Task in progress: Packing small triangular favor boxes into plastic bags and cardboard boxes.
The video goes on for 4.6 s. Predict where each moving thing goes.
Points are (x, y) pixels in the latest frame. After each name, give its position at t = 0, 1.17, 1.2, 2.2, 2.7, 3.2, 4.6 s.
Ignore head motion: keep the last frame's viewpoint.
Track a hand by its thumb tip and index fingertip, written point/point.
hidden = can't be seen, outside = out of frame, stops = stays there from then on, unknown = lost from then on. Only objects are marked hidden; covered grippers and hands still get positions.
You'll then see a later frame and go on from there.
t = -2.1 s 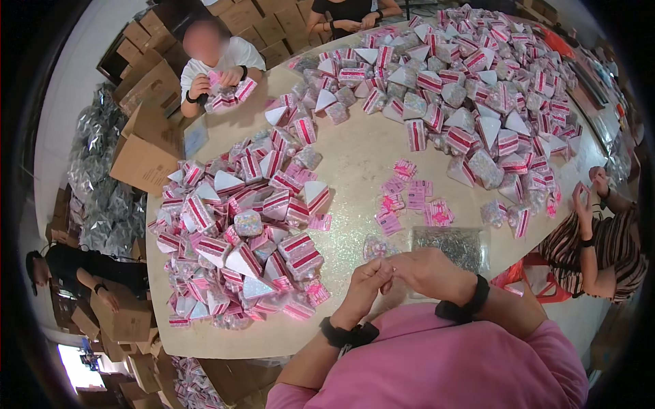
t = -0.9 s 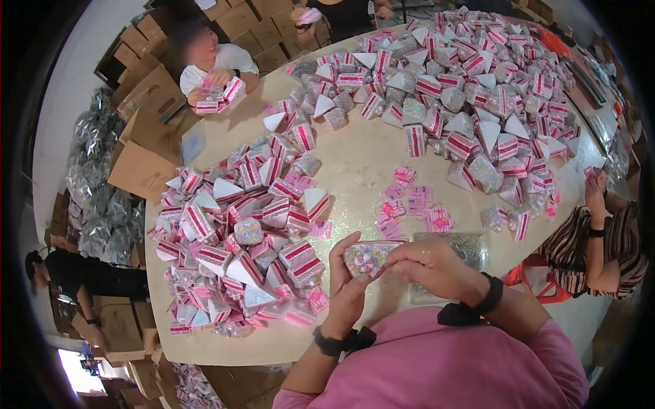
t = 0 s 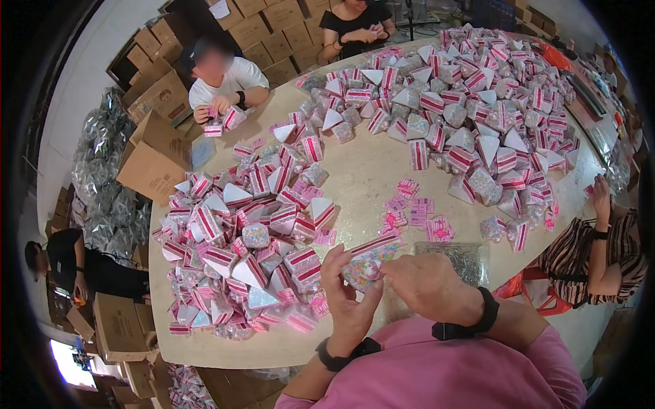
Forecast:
clear tray of metal hooks: (455, 265) (455, 265) (455, 265) (455, 265) (455, 265) (455, 265) (446, 277)
left hand: (381, 282)/(349, 253) (384, 283)/(351, 253) (386, 284)/(351, 254) (387, 281)/(354, 252) (380, 277)/(360, 251) (389, 280)/(364, 251) (396, 302)/(391, 290)
right hand: (394, 284)/(388, 270) (394, 283)/(396, 273) (394, 283)/(396, 274) (392, 279)/(391, 269) (392, 276)/(392, 265) (392, 268)/(393, 263) (487, 268)/(492, 262)

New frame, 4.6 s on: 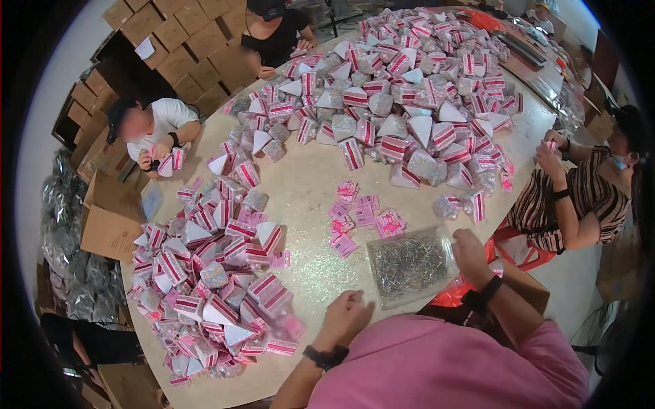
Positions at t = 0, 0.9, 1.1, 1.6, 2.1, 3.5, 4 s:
clear tray of metal hooks: (411, 266) (355, 289) (349, 293) (349, 293) (350, 284) (353, 264) (353, 264)
left hand: (365, 306)/(358, 294) (319, 315)/(318, 304) (306, 313)/(305, 305) (310, 301)/(309, 297) (304, 281)/(302, 275) (361, 196)/(362, 203) (392, 234)/(399, 227)
right hand: (450, 247)/(454, 240) (412, 270)/(410, 272) (407, 240)/(400, 241) (411, 227)/(409, 225) (405, 234)/(402, 231) (442, 247)/(441, 245) (422, 226)/(418, 226)

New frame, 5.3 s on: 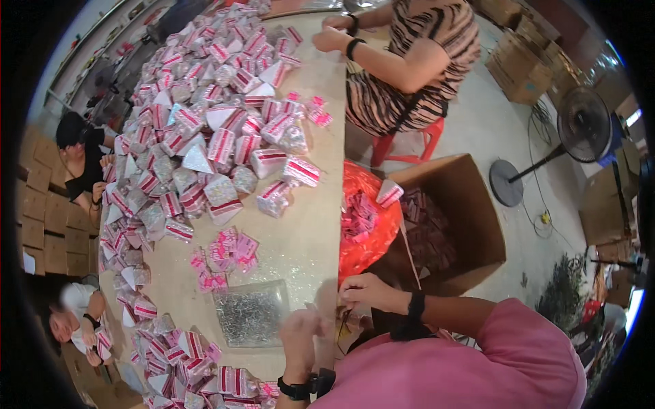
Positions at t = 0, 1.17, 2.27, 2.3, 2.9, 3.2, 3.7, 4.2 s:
small pink hang tag: (312, 312) (342, 328) hidden hidden hidden hidden hidden (335, 328)
red plastic bag of pink tags: (363, 218) (363, 218) (351, 226) (353, 224) (345, 225) (348, 226) (338, 236) (338, 226)
left hand: (311, 313)/(316, 319) (336, 327)/(338, 333) (336, 331)/(338, 335) (337, 329)/(339, 333) (337, 330)/(339, 333) (334, 331)/(336, 336) (333, 334)/(334, 338) (331, 336)/(333, 339)
right hand: (342, 296)/(342, 299) (417, 313)/(418, 314) (373, 222)/(376, 213) (369, 224)/(372, 214) (339, 231)/(336, 226) (353, 211)/(348, 212) (377, 239)/(372, 247) (352, 231)/(358, 225)

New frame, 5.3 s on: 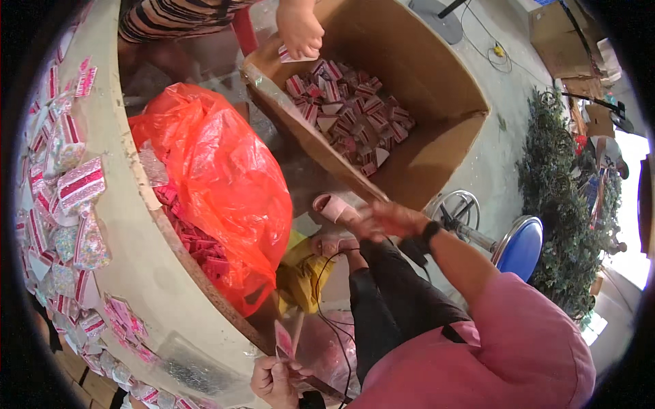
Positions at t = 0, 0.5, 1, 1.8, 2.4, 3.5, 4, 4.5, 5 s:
small pink hang tag: (283, 339) (282, 341) (285, 358) outside outside outside outside outside outside
left hand: (279, 361)/(282, 362) (275, 362)/(283, 365) (293, 367)/(304, 366) outside outside outside outside outside outside
right hand: (370, 210)/(357, 217) (468, 265)/(470, 264) (391, 294)/(379, 278) outside/(243, 408) outside outside outside outside outside

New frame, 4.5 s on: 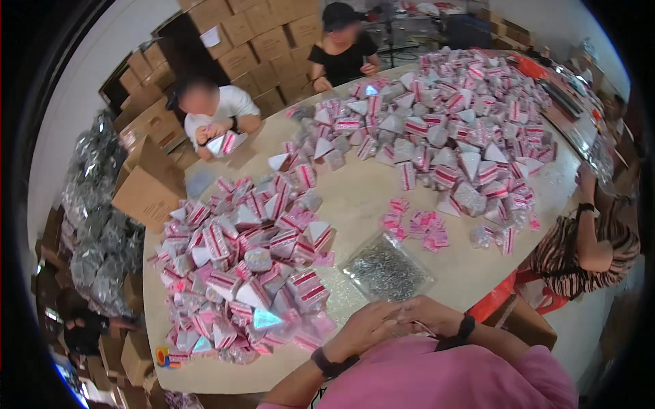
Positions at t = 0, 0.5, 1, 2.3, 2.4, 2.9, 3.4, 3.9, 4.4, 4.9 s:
left hand: (395, 324)/(400, 304) (412, 324)/(415, 309) (405, 334)/(400, 328) (401, 325)/(391, 328) (398, 328)/(388, 331) (399, 326)/(392, 326) (385, 319)/(381, 320) (398, 311)/(397, 313) (392, 305)/(390, 308) (382, 294)/(381, 298)
right hand: (399, 317)/(397, 322) (395, 319)/(398, 324) (408, 320)/(417, 331) (404, 327)/(401, 329) (401, 328)/(398, 332) (401, 326)/(399, 330) (400, 315)/(401, 325) (398, 320)/(377, 291) (403, 307)/(391, 293) (399, 302)/(395, 294)

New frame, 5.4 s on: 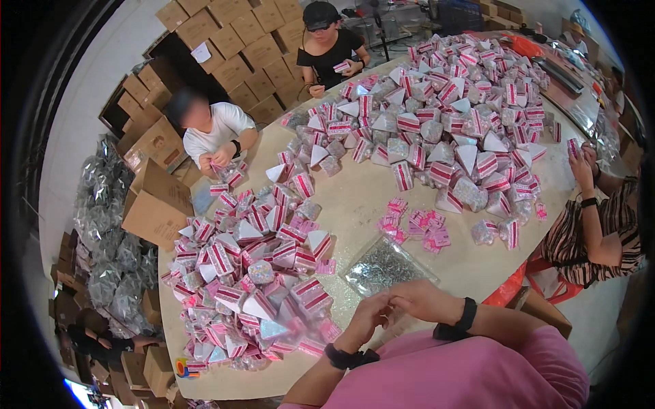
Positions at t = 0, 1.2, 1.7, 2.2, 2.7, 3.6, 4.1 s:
left hand: (386, 294)/(399, 298) (392, 309)/(384, 302) (388, 300)/(389, 311) (428, 311)/(424, 322) (428, 322)/(414, 338) (423, 320)/(412, 329) (401, 310)/(405, 312)
right hand: (393, 302)/(390, 302) (389, 296)/(392, 296) (390, 300)/(392, 300) (426, 317)/(423, 310) (423, 327)/(421, 322) (423, 332)/(424, 326) (421, 316)/(420, 312)

